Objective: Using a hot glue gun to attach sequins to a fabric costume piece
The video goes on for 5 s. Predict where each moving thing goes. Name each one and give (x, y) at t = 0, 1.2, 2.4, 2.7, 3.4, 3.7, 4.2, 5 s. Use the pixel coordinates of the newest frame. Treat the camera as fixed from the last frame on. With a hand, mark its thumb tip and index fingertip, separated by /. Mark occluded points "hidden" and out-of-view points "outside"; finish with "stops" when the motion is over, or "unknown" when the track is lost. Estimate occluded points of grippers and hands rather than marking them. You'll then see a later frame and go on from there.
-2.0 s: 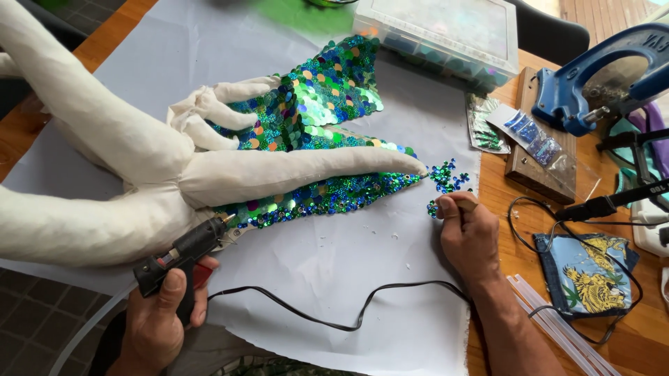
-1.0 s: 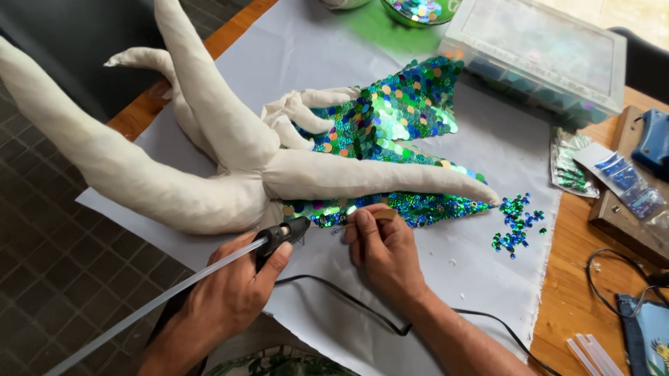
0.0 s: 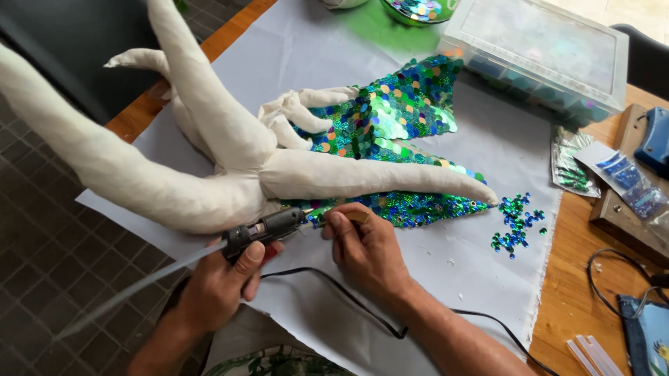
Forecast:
black hot glue gun: (263, 231) (252, 235) (248, 233) (250, 232) (274, 238) (280, 237) (285, 238) (279, 240)
wooden sequin picker stick: (352, 216) (414, 222) (563, 230) (579, 231) (410, 213) (381, 210) (382, 211) (363, 215)
left hand: (258, 244)/(281, 254) (244, 250)/(276, 249) (240, 248)/(267, 239) (243, 247)/(269, 238) (277, 249)/(276, 248) (284, 247)/(282, 252) (293, 249)/(276, 263) (285, 251)/(270, 262)
right hand: (334, 213)/(324, 222) (394, 215)/(384, 221) (543, 219)/(534, 225) (556, 220)/(541, 226) (390, 208)/(381, 221) (361, 204)/(354, 217) (364, 205)/(357, 218) (346, 212)/(338, 228)

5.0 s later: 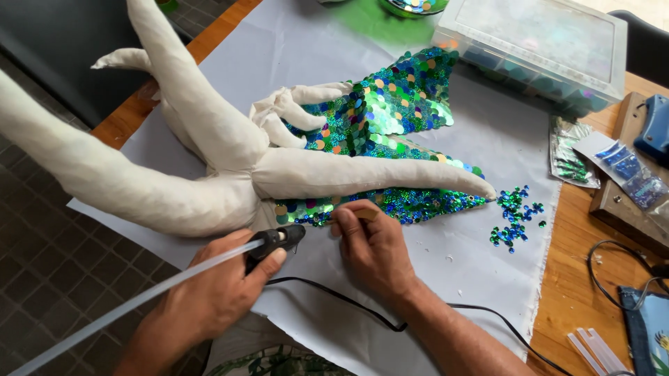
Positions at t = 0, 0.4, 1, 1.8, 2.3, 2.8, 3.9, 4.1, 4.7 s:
black hot glue gun: (275, 241) (259, 232) (256, 233) (250, 234) (251, 232) (258, 233) (274, 236) (276, 237) (285, 238)
wooden sequin picker stick: (360, 214) (343, 221) (346, 220) (582, 231) (574, 228) (587, 229) (383, 209) (370, 205) (367, 207)
left hand: (281, 252)/(267, 263) (252, 249)/(269, 248) (249, 250)/(267, 245) (243, 247)/(266, 239) (244, 245)/(266, 231) (253, 244)/(277, 250) (272, 247)/(274, 237) (276, 247)/(278, 233) (293, 251)/(276, 263)
right hand: (342, 211)/(334, 228) (322, 219)/(315, 221) (323, 220)/(313, 221) (569, 219)/(547, 232) (561, 216)/(537, 232) (569, 216)/(545, 229) (366, 203)/(358, 223) (352, 199)/(348, 224) (351, 202)/(344, 228)

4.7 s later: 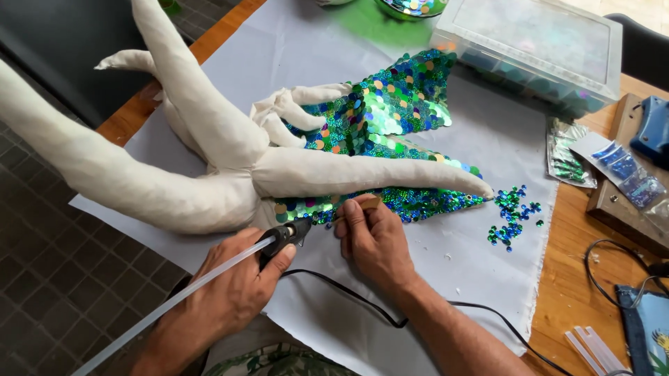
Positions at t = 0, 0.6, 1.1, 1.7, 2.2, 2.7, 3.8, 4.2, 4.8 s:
black hot glue gun: (283, 236) (256, 234) (255, 234) (244, 238) (242, 236) (245, 238) (272, 236) stops
wooden sequin picker stick: (365, 205) (341, 211) (335, 213) (530, 229) (542, 226) (549, 227) (418, 201) (412, 203) (395, 201)
left hand: (291, 248)/(275, 261) (252, 250)/(260, 244) (249, 250)/(261, 243) (240, 248)/(259, 244) (238, 248)/(263, 249) (241, 251)/(259, 241) (276, 247)/(275, 244) (276, 245)/(268, 251) (278, 245)/(261, 261)
right hand: (349, 200)/(342, 226) (323, 208)/(316, 222) (317, 212)/(312, 222) (513, 214)/(496, 225) (518, 215)/(506, 222) (526, 214)/(508, 225) (397, 196)/(382, 211) (391, 198)/(377, 212) (374, 199)/(362, 214)

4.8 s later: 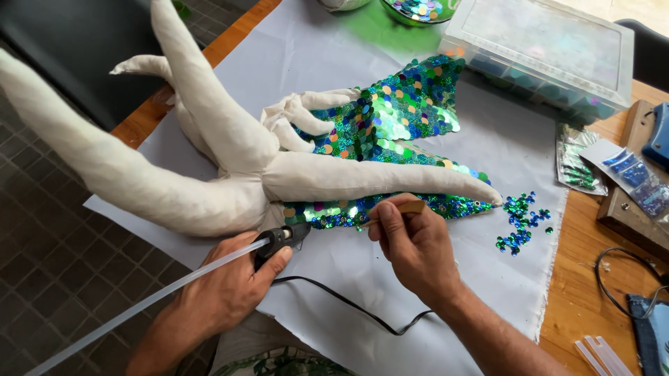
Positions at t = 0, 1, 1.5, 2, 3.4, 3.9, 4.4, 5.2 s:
black hot glue gun: (281, 239) (286, 256) (289, 266) (294, 261) (261, 246) (266, 245) (273, 238) (260, 235)
wooden sequin picker stick: (406, 208) (198, 271) (256, 310) (280, 326) (373, 200) (349, 226) (348, 221) (340, 221)
left hand: (288, 249)/(271, 265) (278, 271)/(279, 268) (282, 277)/(284, 276) (298, 281)/(297, 258) (263, 259)/(256, 273) (268, 257)/(262, 269) (275, 251)/(272, 238) (256, 248)/(273, 261)
right hand: (384, 205)/(372, 219) (189, 364)/(195, 307) unknown

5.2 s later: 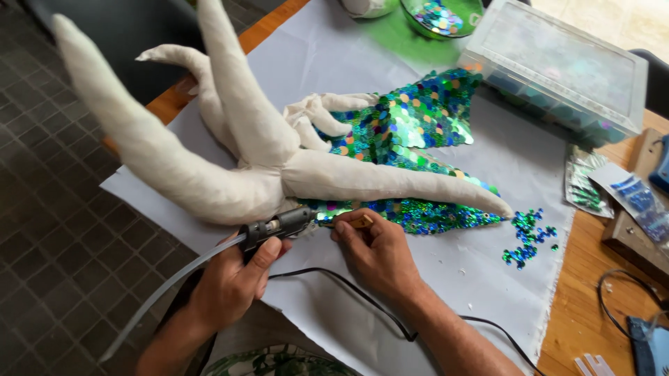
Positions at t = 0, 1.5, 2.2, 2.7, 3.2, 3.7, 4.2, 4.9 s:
black hot glue gun: (277, 229) (257, 235) (259, 233) (266, 236) (270, 233) (285, 235) (292, 238) (268, 233)
wooden sequin picker stick: (356, 221) (587, 273) (550, 250) (484, 239) (351, 214) (364, 213) (366, 214) (339, 219)
left hand: (274, 241)/(287, 255) (256, 245)/(279, 243) (256, 245)/(278, 243) (264, 251)/(274, 258) (268, 246)/(277, 256) (288, 243)/(289, 243) (298, 248)/(283, 258) (263, 249)/(274, 249)
right hand: (341, 225)/(335, 227) (566, 261)/(550, 268) (530, 243)/(522, 249) (462, 231)/(447, 243) (337, 212)/(331, 229) (349, 208)/(342, 227) (351, 210)/(343, 230) (326, 218)/(326, 228)

